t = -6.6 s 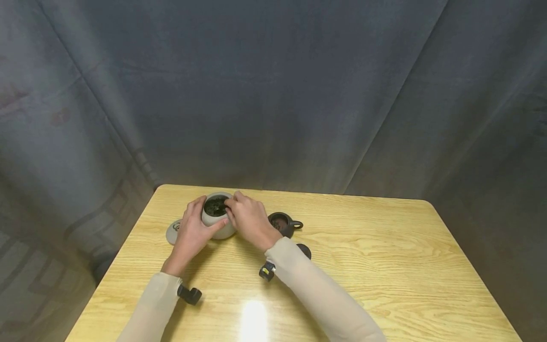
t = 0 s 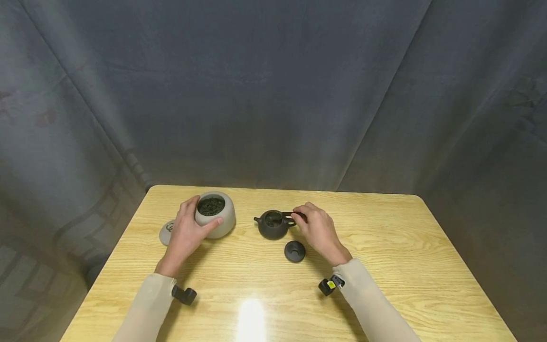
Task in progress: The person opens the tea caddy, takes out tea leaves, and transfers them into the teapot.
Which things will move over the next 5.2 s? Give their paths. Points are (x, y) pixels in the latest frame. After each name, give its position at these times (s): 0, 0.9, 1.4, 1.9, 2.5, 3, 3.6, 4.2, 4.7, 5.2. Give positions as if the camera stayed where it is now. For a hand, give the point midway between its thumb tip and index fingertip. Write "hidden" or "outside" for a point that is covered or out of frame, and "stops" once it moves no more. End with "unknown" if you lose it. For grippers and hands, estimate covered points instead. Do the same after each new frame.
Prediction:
dark tea scoop: (289, 214) (299, 214) (321, 215) (334, 219) (329, 227) (326, 230) stops
right hand: (295, 216) (309, 216) (331, 217) (342, 222) (341, 238) (337, 245) (336, 244) (326, 240) (318, 240) (303, 248)

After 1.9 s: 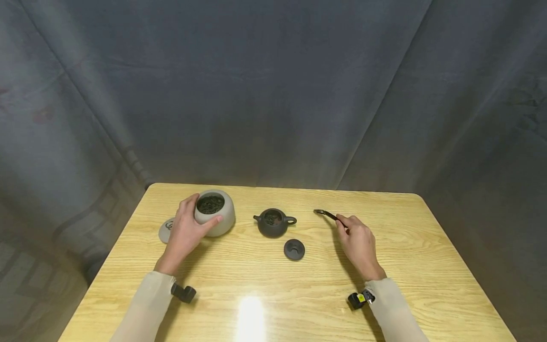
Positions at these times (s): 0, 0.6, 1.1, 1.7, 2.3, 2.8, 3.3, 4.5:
dark tea scoop: (333, 218) (329, 226) (325, 229) stops
right hand: (342, 220) (341, 237) (337, 243) (335, 243) (325, 238) (317, 239) (303, 246) (296, 251)

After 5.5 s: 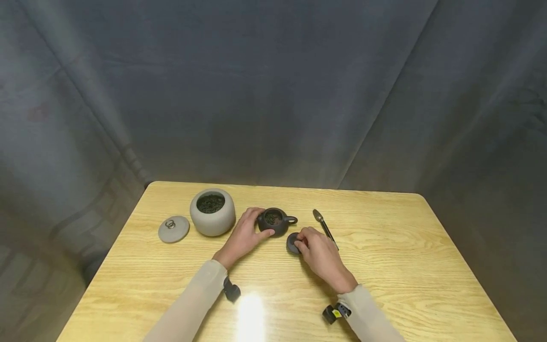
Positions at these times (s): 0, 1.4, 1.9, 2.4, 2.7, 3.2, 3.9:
small black teapot lid: (295, 243) (272, 218) (273, 219) (274, 219) (273, 219) (272, 219) (278, 219)
right hand: (299, 245) (275, 217) (277, 219) (279, 219) (279, 219) (275, 216) (231, 212)

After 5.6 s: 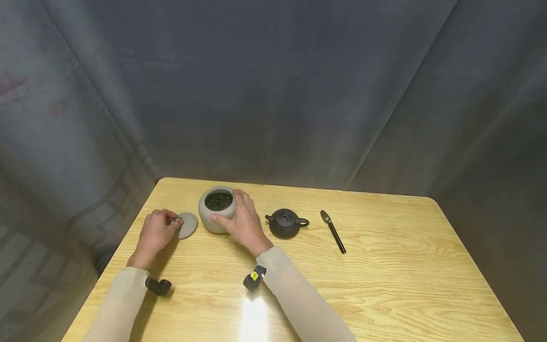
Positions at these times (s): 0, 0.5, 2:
grey tea caddy lid with ring pull: (184, 225) (183, 226) (216, 198)
left hand: (178, 222) (178, 225) (213, 192)

